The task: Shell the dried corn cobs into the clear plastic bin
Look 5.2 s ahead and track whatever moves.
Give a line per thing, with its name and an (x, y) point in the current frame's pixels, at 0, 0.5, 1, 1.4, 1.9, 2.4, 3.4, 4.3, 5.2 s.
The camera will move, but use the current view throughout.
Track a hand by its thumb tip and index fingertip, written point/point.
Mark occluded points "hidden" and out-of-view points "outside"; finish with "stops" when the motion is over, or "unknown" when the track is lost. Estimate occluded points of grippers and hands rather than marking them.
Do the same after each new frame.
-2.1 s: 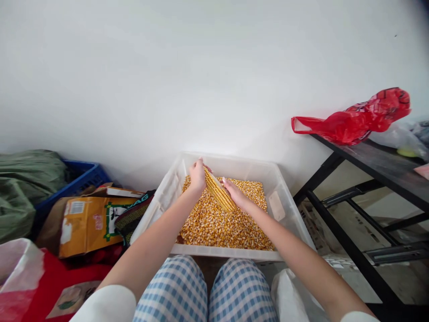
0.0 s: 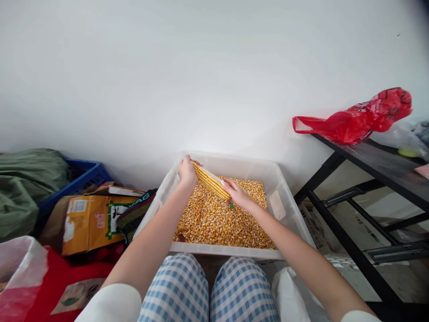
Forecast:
dried yellow corn cob: (210, 181) (208, 179) (207, 179) (208, 179) (205, 178) (205, 177) (209, 182) (208, 184) (215, 190)
left hand: (188, 156)/(193, 160) (187, 156)/(191, 160) (185, 156)/(189, 160) (185, 157)/(189, 160) (182, 159)/(186, 161) (182, 160)/(185, 161) (188, 158)/(191, 161) (192, 160)/(195, 163) (202, 162)/(204, 166)
right hand: (224, 184)/(220, 181) (226, 184)/(221, 179) (227, 182)/(222, 177) (228, 178)/(221, 180) (226, 184)/(222, 179) (227, 180)/(224, 176) (226, 184)/(222, 190) (220, 191)/(219, 194) (225, 189)/(223, 198)

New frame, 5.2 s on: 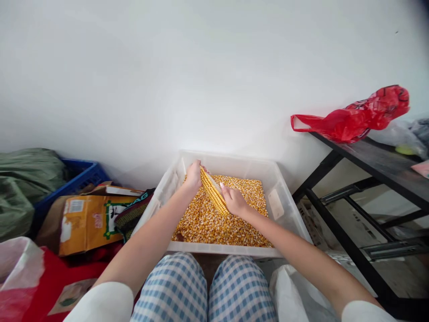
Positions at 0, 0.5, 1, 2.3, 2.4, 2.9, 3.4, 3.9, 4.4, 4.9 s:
dried yellow corn cob: (212, 190) (213, 188) (213, 182) (213, 186) (214, 186) (219, 191) (222, 196) (226, 202) stops
left hand: (200, 161)/(202, 165) (198, 160)/(200, 164) (201, 155)/(202, 160) (204, 159)/(205, 164) (205, 160)/(207, 164) (211, 164)/(212, 168) (216, 167)/(220, 168) (223, 170)/(229, 168) (227, 170)/(233, 172) (228, 169)/(235, 172)
right hand: (223, 188)/(221, 197) (218, 188)/(214, 191) (222, 183)/(213, 190) (223, 182)/(218, 195) (223, 181)/(216, 192) (224, 181)/(221, 194) (224, 182)/(220, 196) (225, 180)/(220, 193) (227, 176)/(219, 183) (228, 176)/(218, 182)

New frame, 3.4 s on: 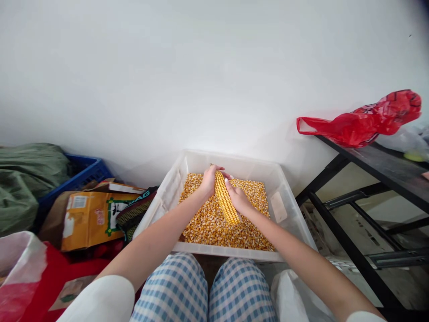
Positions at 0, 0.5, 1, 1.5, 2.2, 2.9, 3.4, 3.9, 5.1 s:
dried yellow corn cob: (225, 197) (229, 203) (229, 203) (229, 203) (229, 202) (228, 199) (226, 197) (223, 193) (216, 187)
left hand: (220, 167)/(224, 168) (227, 170)/(233, 169) (232, 171)/(238, 172) (233, 170)/(239, 173) (231, 167)/(235, 173) (226, 164)/(231, 170) (221, 162)/(227, 168) (216, 160)/(222, 165) (207, 157)/(212, 162)
right hand: (228, 183)/(223, 197) (229, 180)/(224, 193) (231, 177)/(223, 183) (232, 177)/(222, 182) (233, 177)/(224, 177) (227, 179)/(217, 181) (224, 180)/(217, 181) (223, 181)/(215, 182) (226, 181)/(215, 188)

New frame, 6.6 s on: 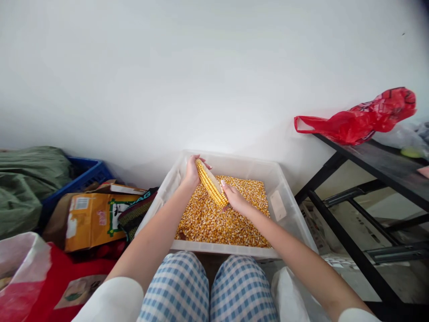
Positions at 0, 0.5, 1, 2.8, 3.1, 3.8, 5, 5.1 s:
dried yellow corn cob: (210, 182) (207, 182) (205, 181) (209, 177) (210, 177) (210, 178) (208, 174) (208, 174)
left hand: (199, 156)/(203, 159) (196, 155)/(200, 158) (193, 156)/(196, 159) (187, 160)/(191, 162) stops
right hand: (222, 183)/(212, 187) (219, 188)/(212, 186) (221, 187)/(214, 186) (231, 180)/(225, 177) (232, 178)/(224, 177) stops

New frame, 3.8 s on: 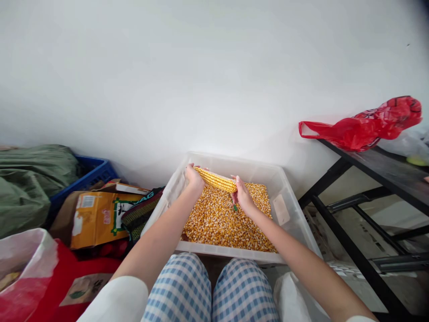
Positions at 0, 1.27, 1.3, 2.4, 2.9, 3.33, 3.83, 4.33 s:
dried yellow corn cob: (215, 180) (213, 176) (213, 176) (221, 175) (222, 173) (219, 175) (218, 175) (221, 172)
left hand: (193, 164)/(197, 166) (191, 164)/(195, 165) (191, 164)/(195, 165) (198, 163)/(205, 163) (209, 152)/(211, 156) (205, 157)/(206, 160) (199, 156)/(201, 160) (225, 163)/(224, 165)
right hand: (237, 180)/(231, 178) (238, 177)/(230, 177) (237, 177)/(230, 178) (247, 174)/(242, 182) (243, 178)/(239, 185) (239, 185)/(234, 186) (240, 176)/(234, 181) (236, 180)/(236, 181)

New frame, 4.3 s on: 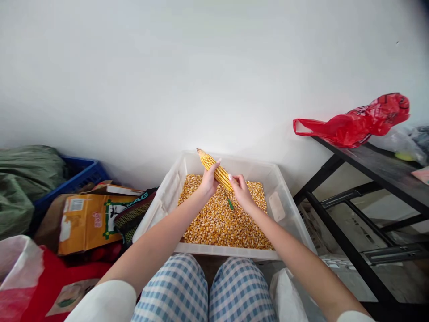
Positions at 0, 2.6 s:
dried yellow corn cob: (217, 171) (240, 181)
left hand: (219, 162)/(219, 164) (236, 196)/(232, 185)
right hand: (231, 178)/(232, 180) (267, 164)/(258, 168)

